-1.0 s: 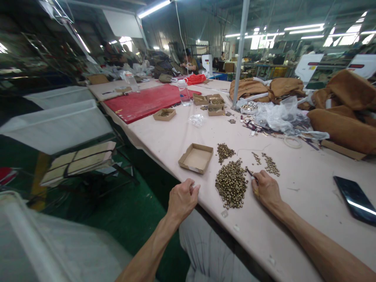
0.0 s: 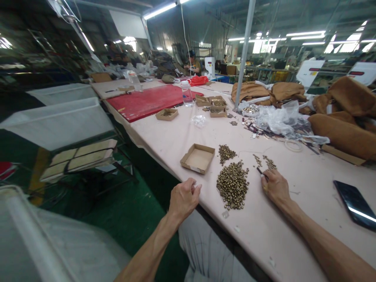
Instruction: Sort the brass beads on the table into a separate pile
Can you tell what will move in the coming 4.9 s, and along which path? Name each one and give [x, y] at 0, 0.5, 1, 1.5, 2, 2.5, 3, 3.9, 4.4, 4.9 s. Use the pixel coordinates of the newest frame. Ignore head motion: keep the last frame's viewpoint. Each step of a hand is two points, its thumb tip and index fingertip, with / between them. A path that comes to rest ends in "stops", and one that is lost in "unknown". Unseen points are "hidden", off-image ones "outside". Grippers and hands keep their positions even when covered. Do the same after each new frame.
small black-bladed hand tool: [261, 173] [252, 171] [253, 171] [255, 172] [254, 176] [247, 168] [244, 165] [257, 178] [254, 189] [254, 188]
right hand: [263, 178]/[262, 176] [257, 174]/[254, 172] [258, 173]/[255, 173] [260, 176]/[257, 174] [258, 180]/[255, 178] [251, 172]/[249, 171] [247, 167]/[246, 168] [263, 183]/[259, 180] [261, 196]/[257, 193] [261, 194]/[257, 191]

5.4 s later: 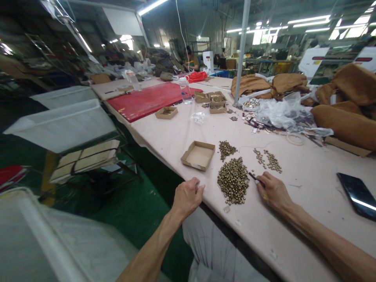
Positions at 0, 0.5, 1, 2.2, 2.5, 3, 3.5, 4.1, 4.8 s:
small black-bladed hand tool: [255, 178] [255, 173] [254, 176] [253, 172] [266, 168] [254, 186] [253, 178] [257, 182] [262, 183]
right hand: [260, 184]/[256, 181] [259, 178]/[257, 177] [258, 181]/[256, 180] [256, 176]/[255, 176] [266, 171]/[264, 170] [261, 192]/[256, 188] [258, 185]/[255, 183] [263, 187]/[259, 185] [270, 187]/[265, 184]

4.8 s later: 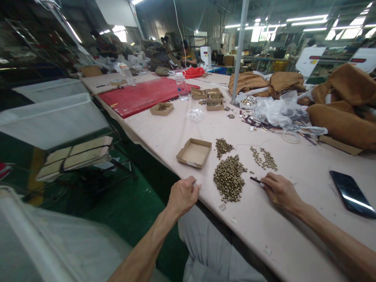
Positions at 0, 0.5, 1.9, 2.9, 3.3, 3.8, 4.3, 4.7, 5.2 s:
small black-bladed hand tool: [257, 181] [252, 175] [253, 174] [252, 172] [250, 174] [252, 169] [246, 173] [246, 169] [245, 166]
right hand: [266, 185]/[261, 183] [261, 178]/[255, 177] [260, 181]/[256, 177] [259, 179]/[256, 175] [257, 181]/[252, 177] [257, 173]/[255, 170] [252, 179]/[249, 176] [250, 174]/[248, 172] [249, 171]/[247, 171]

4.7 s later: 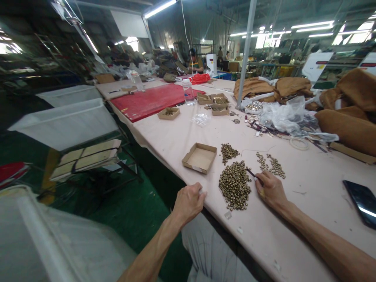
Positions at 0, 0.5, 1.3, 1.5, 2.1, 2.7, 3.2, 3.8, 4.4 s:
small black-bladed hand tool: [253, 175] [252, 171] [249, 170] [247, 171] [246, 167] [251, 168] [251, 169] [255, 164] [244, 164]
right hand: [258, 180]/[255, 178] [256, 177]/[254, 177] [253, 175]/[250, 173] [251, 175]/[248, 173] [250, 171]/[248, 170] [255, 174]/[253, 172] [256, 174]/[254, 175] [257, 170]/[256, 170] [248, 168]/[245, 168]

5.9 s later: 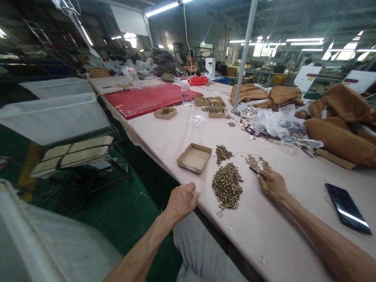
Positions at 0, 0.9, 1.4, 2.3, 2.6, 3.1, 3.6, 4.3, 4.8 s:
small black-bladed hand tool: [256, 172] [248, 155] [266, 170] [247, 198] [249, 196] [254, 198] [253, 192] [252, 192] [252, 189]
right hand: [262, 177]/[259, 174] [250, 160]/[250, 159] [272, 177]/[268, 174] [253, 205]/[250, 202] [254, 203]/[251, 198] [260, 206]/[257, 202] [259, 201]/[255, 197] [257, 201]/[253, 195] [257, 195]/[254, 192]

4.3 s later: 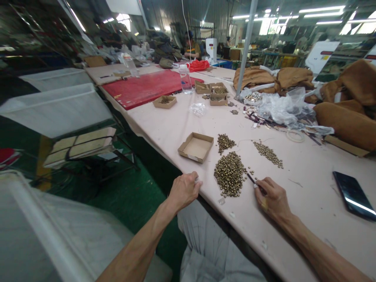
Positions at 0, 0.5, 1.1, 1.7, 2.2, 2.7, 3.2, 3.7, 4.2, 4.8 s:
small black-bladed hand tool: [253, 181] [253, 177] [254, 172] [255, 175] [258, 176] [256, 167] [250, 178] [248, 178] [249, 174] [248, 172]
right hand: [258, 189]/[254, 184] [258, 184]/[255, 180] [257, 179]/[254, 177] [260, 180]/[256, 178] [265, 183]/[261, 180] [263, 172]/[260, 170] [256, 185]/[253, 184] [254, 183]/[251, 183] [254, 180]/[251, 180] [252, 178]/[250, 177]

